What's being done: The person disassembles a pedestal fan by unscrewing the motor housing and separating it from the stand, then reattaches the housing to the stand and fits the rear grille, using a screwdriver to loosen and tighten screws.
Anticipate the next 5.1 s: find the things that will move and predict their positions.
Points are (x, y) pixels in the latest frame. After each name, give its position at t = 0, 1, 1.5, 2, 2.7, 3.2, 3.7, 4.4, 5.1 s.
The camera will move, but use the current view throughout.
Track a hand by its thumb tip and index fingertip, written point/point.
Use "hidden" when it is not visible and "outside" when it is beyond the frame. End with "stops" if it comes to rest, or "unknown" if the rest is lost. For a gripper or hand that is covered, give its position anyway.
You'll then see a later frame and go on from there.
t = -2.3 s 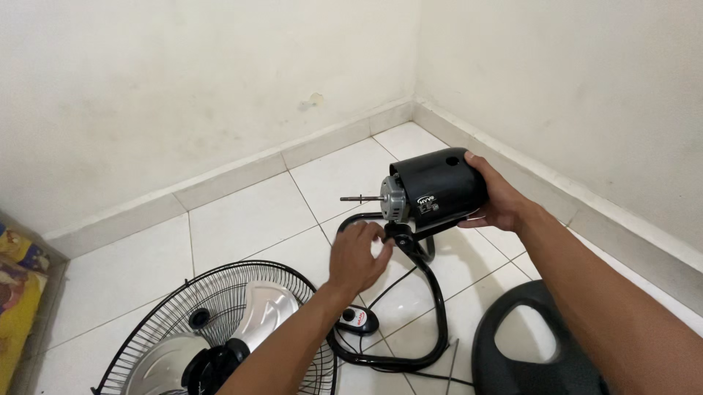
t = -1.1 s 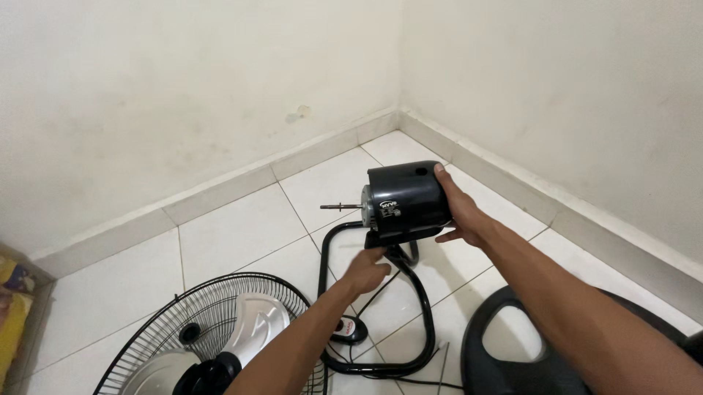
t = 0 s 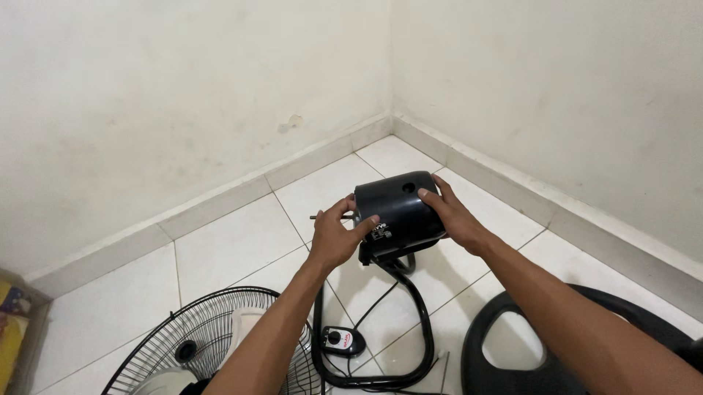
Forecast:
left hand: (377, 220)/(364, 218) (395, 235)/(362, 178) (394, 250)/(368, 187) (399, 247)/(368, 184) (400, 215)/(376, 186) (407, 207)/(405, 184) (407, 216)/(398, 181) (397, 234)/(367, 179) (388, 241)/(361, 178)
right hand: (424, 191)/(433, 177) (417, 193)/(430, 189) (408, 197)/(430, 193) (420, 193)/(429, 194) (413, 174)/(412, 187) (422, 181)/(407, 196) (418, 187)/(417, 185) (419, 184)/(410, 192) (409, 193)/(405, 191)

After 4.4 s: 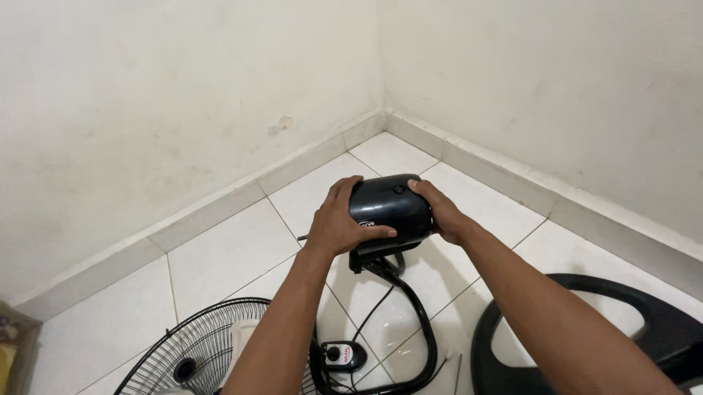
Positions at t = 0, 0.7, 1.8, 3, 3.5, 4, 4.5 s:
black plastic motor cover: (391, 211) (382, 219) (379, 221) (379, 214) (375, 205) (372, 215) (376, 218)
left hand: (393, 236)/(358, 178) (383, 243)/(352, 178) (365, 204)/(346, 230) (367, 199)/(345, 223) (367, 203)/(348, 225) (361, 199)/(341, 225) (363, 205)/(344, 221)
right hand: (413, 180)/(404, 189) (404, 190)/(399, 187) (398, 191)/(392, 191) (396, 190)/(387, 201) (396, 190)/(382, 185) (390, 184)/(381, 200) (396, 191)/(385, 197)

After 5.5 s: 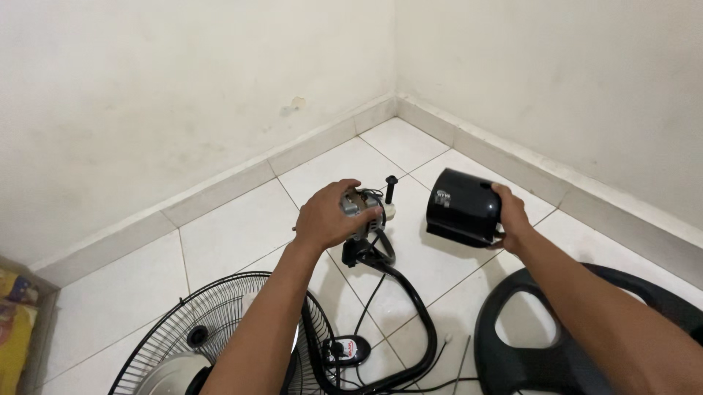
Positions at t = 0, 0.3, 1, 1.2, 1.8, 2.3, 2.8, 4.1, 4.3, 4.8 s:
black plastic motor cover: (464, 207) (448, 240) (492, 166) stops
left hand: (379, 212)/(358, 187) (394, 220)/(373, 188) (387, 224)/(377, 201) stops
right hand: (496, 185)/(494, 193) (463, 212)/(500, 210) (394, 189)/(381, 179) (387, 194)/(396, 190) (390, 188)/(389, 186) (384, 181)/(388, 181) (391, 188)/(390, 185) (391, 191)/(397, 185) (396, 185)/(372, 185) (383, 184)/(393, 176)

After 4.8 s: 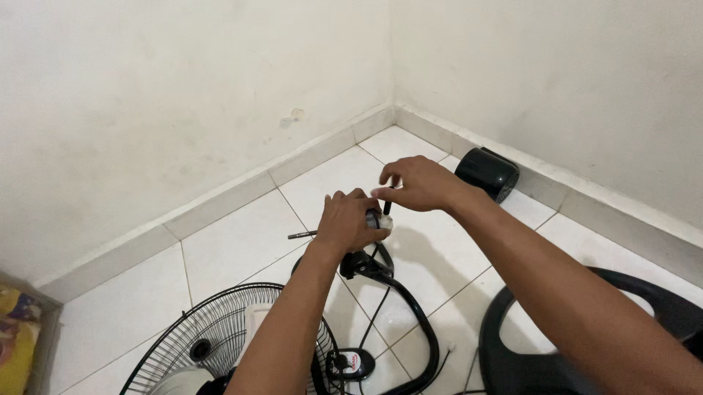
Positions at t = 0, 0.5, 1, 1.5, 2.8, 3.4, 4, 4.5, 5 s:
right hand: (379, 195)/(390, 187) (384, 198)/(379, 193) (376, 195)/(389, 185) (385, 197)/(407, 199) (382, 198)/(384, 188) (395, 197)/(377, 200) (381, 200)/(400, 199) (378, 199)/(395, 191) (380, 202)/(408, 203)

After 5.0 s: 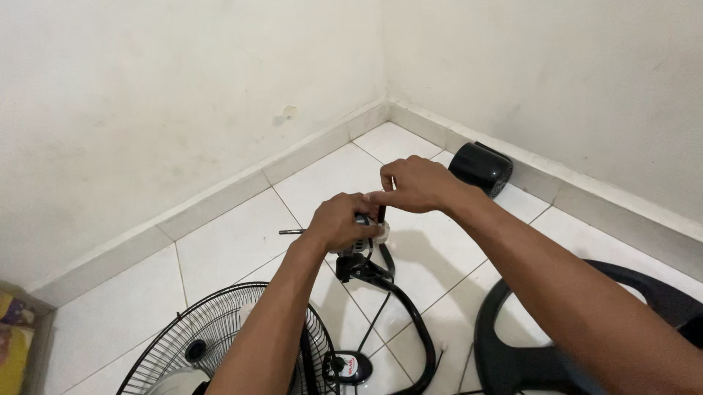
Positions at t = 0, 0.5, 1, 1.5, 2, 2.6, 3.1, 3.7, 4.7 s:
right hand: (372, 199)/(401, 199) (379, 201)/(401, 202) (388, 202)/(380, 201) (374, 202)/(381, 189) (378, 198)/(395, 201) (375, 207)/(387, 198) (382, 198)/(402, 201) (385, 202)/(376, 192) (388, 199)/(369, 203)

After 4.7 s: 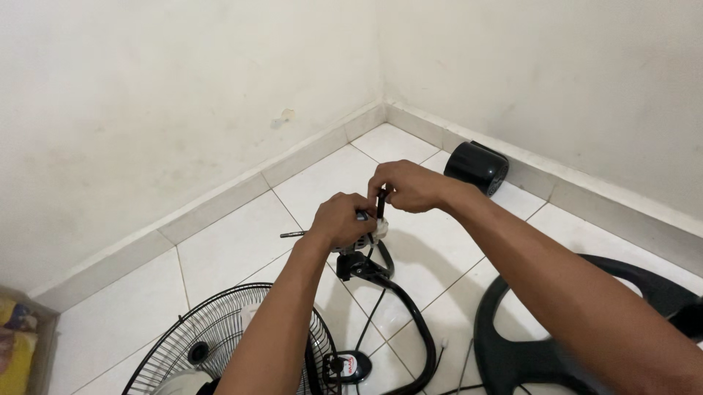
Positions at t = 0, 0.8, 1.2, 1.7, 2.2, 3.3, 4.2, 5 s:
right hand: (385, 198)/(366, 203) (390, 199)/(365, 205) (389, 201)/(371, 195) (383, 203)/(396, 197) (395, 200)/(376, 205) (378, 204)/(387, 199) (381, 203)/(393, 202) (379, 212)/(391, 207)

